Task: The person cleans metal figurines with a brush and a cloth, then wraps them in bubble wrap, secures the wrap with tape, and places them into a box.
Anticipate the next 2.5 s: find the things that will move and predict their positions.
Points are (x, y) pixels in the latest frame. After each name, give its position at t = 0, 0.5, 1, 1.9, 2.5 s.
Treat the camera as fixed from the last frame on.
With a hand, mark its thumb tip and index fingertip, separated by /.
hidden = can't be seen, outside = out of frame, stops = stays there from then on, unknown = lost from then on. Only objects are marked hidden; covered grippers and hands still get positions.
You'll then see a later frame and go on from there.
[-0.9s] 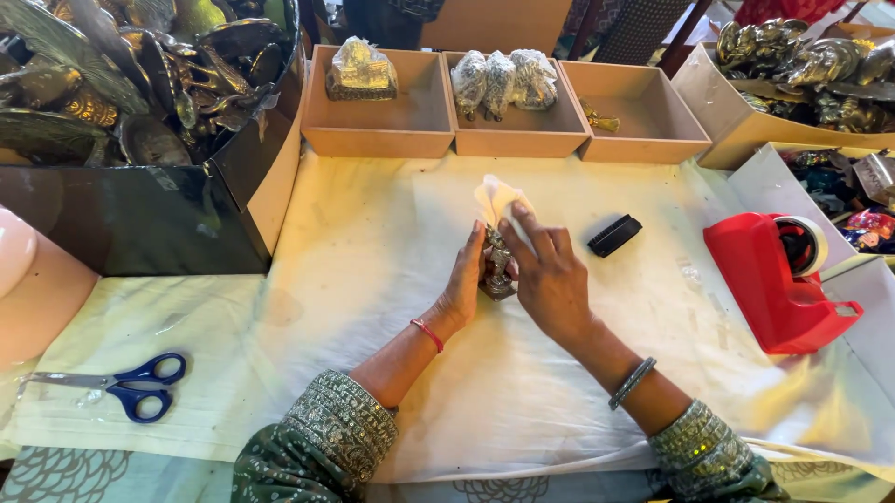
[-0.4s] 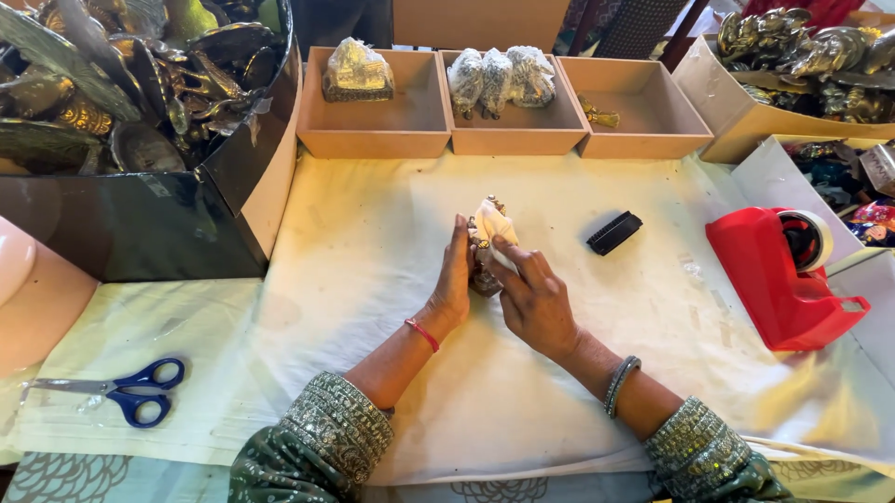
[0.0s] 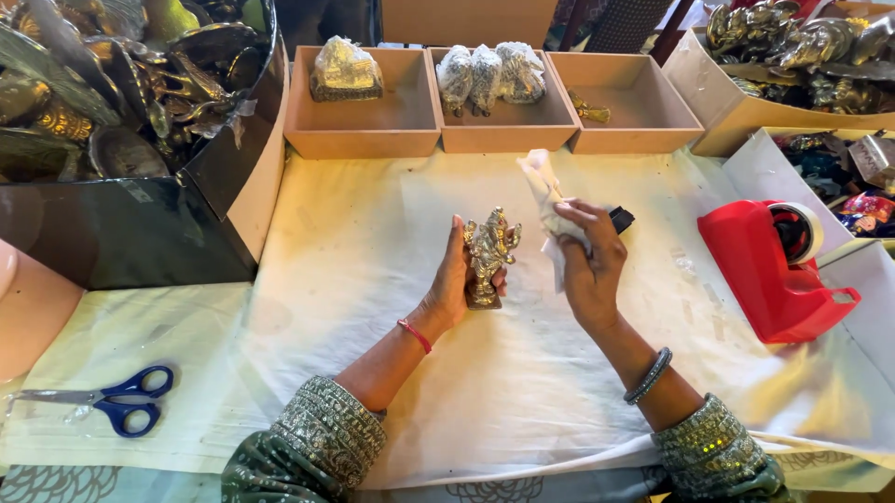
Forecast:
small brass figurine: (488, 257) (487, 261) (476, 248) (476, 258) (472, 243)
white cleaning cloth: (551, 207) (512, 208) (530, 201) (501, 219) (466, 262)
left hand: (455, 218)/(513, 234) (458, 224)/(498, 256) (446, 222)/(484, 253) (443, 219)/(491, 234) (435, 222)/(477, 230)
right hand: (567, 239)/(556, 213) (529, 270)/(516, 219) (559, 246)/(539, 209) (540, 264)/(513, 245) (504, 294)/(478, 279)

